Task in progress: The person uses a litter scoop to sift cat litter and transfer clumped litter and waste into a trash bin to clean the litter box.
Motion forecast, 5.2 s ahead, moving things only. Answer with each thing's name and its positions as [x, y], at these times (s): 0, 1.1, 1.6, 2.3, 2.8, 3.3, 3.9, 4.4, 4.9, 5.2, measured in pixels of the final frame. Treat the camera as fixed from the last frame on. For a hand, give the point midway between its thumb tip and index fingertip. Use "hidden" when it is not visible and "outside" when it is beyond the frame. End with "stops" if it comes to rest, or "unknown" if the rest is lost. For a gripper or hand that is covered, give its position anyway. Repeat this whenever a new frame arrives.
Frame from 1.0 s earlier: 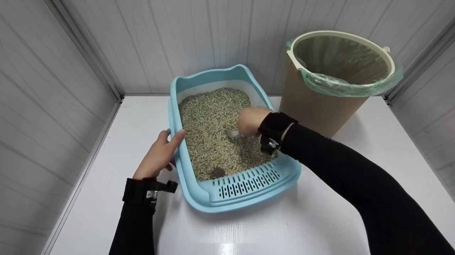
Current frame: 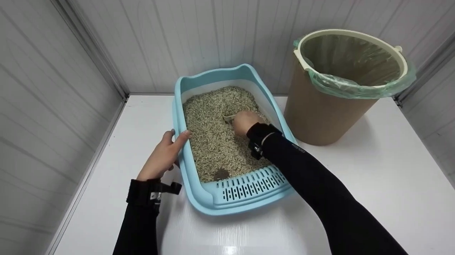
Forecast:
white slotted litter scoop: [230, 115] [230, 105] [225, 100] [228, 101] [232, 100] [238, 96] [233, 103] [236, 100] [238, 97] [235, 104]
right hand: [238, 128] [234, 122] [232, 116] [240, 115] [244, 116] [249, 114] stops

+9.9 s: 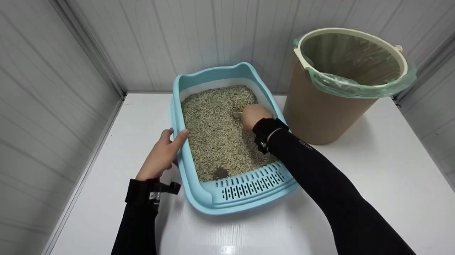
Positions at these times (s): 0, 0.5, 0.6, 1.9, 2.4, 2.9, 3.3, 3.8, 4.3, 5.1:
white slotted litter scoop: [242, 108] [244, 106] [244, 105] [238, 96] [232, 94] [229, 97] [229, 97] [233, 96] [233, 97] [232, 101]
right hand: [245, 123] [246, 122] [246, 122] [242, 115] [238, 111] [241, 108] [242, 107] [243, 111] [246, 111] [247, 114]

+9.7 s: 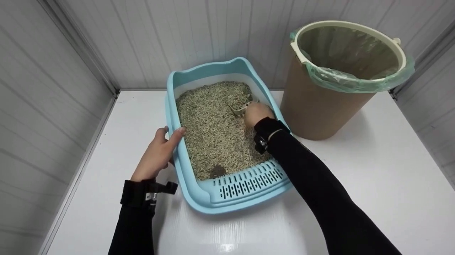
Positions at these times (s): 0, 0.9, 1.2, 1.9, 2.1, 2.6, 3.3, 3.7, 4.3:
white slotted litter scoop: [241, 106] [241, 101] [238, 95] [226, 95] [228, 93] [227, 94] [234, 95] [235, 100] hidden
right hand: [248, 118] [246, 115] [245, 111] [238, 112] [240, 112] [241, 113] [248, 115] [251, 118] unknown

